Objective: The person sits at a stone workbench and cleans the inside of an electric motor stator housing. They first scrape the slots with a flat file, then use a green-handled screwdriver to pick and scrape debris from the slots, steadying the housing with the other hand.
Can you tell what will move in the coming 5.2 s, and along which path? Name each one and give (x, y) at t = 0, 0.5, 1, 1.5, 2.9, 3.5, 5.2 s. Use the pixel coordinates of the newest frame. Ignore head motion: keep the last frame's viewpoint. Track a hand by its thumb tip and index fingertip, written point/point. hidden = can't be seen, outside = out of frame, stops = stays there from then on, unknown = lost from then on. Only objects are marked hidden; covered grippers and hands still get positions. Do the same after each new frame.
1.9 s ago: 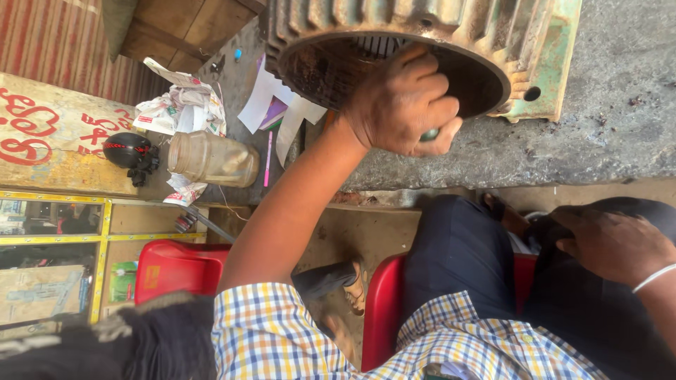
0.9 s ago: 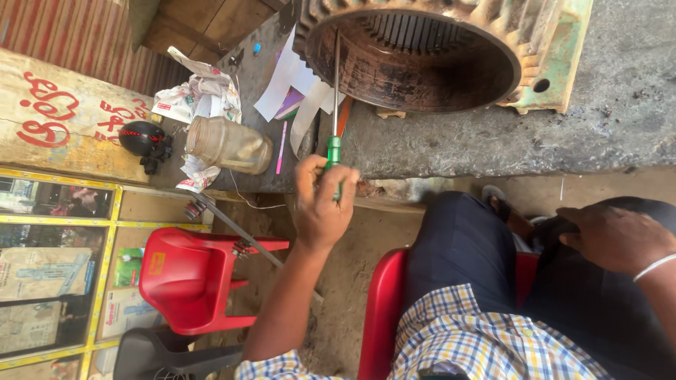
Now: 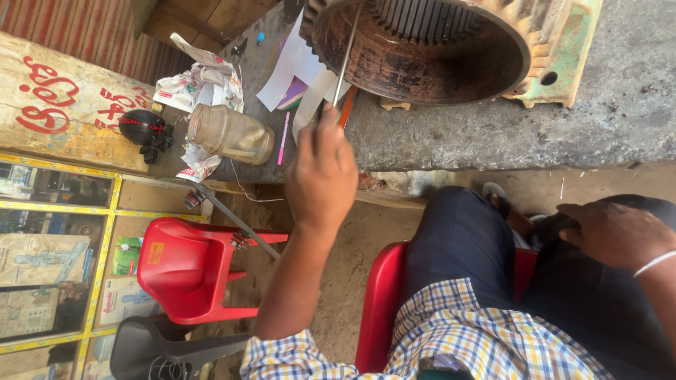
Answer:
green-handled screwdriver: (339, 89) (349, 46) (352, 45) (355, 49) (454, 189) outside outside
left hand: (339, 133)/(330, 105) (350, 70)/(342, 43) (354, 74)/(344, 48) (352, 96)/(347, 54) (446, 239)/(450, 225) (504, 275)/(509, 245) outside
right hand: (564, 235)/(563, 206) (561, 237)/(561, 209) (566, 236)/(564, 207) (570, 232)/(568, 205) (540, 259)/(528, 230) (657, 254)/(663, 228) unknown

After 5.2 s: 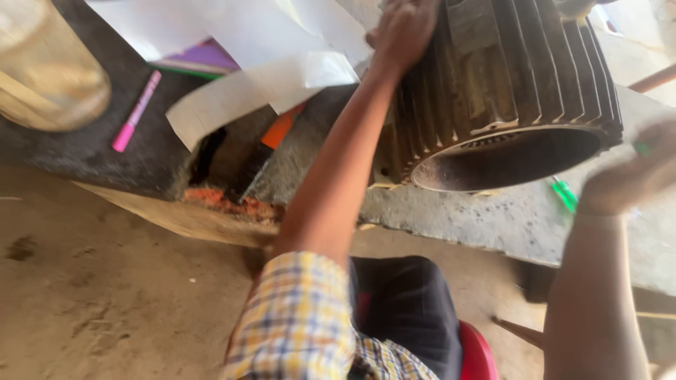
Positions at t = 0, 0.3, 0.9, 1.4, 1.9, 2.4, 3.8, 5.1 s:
green-handled screwdriver: (642, 150) (539, 265) (529, 168) hidden hidden hidden (474, 172) (463, 166)
left hand: outside (381, 214)/(383, 205) (384, 239)/(388, 233) (384, 235)/(385, 234) (382, 237)/(382, 237) stops
right hand: outside/(650, 134) (518, 365)/(528, 315) (538, 175)/(512, 166) (476, 179)/(490, 181) (475, 180)/(489, 180) (471, 164)/(468, 137) (454, 172)/(445, 163) (449, 161)/(440, 154)

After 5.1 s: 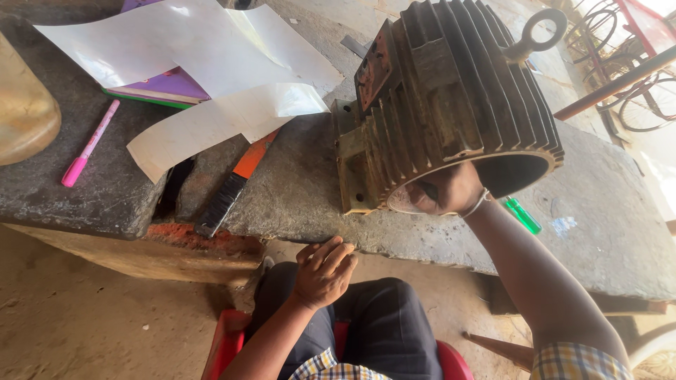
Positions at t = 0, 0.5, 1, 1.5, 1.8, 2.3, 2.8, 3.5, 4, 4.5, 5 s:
green-handled screwdriver: (429, 190) (470, 213) (426, 201) (416, 200) (465, 225) (430, 214) (423, 202) (421, 195) (475, 233) (427, 217) (419, 196)
right hand: (416, 186)/(408, 180) (422, 243)/(442, 252) (411, 193)/(416, 190) (402, 193)/(408, 189) (423, 270)/(451, 278) (413, 206)/(426, 203) (407, 198)/(400, 186) (406, 191)/(397, 176) (421, 272)/(450, 283) (411, 207)/(430, 206) (402, 194)/(388, 174)

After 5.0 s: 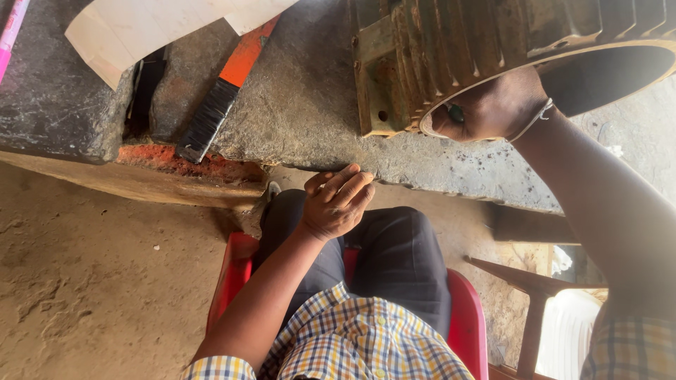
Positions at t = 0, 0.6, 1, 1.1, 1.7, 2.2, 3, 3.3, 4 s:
green-handled screwdriver: (456, 112) (539, 170) (477, 142) (473, 139) (502, 162) (472, 139) (457, 134) (510, 166) (500, 190)
right hand: (434, 109)/(420, 83) (470, 206)/(501, 226) (449, 144)/(475, 144) (448, 131)/(468, 129) (442, 185)/(477, 204) (446, 139)/(470, 135) (440, 118)/(455, 124) (452, 215)/(483, 232) (530, 221)/(528, 208)

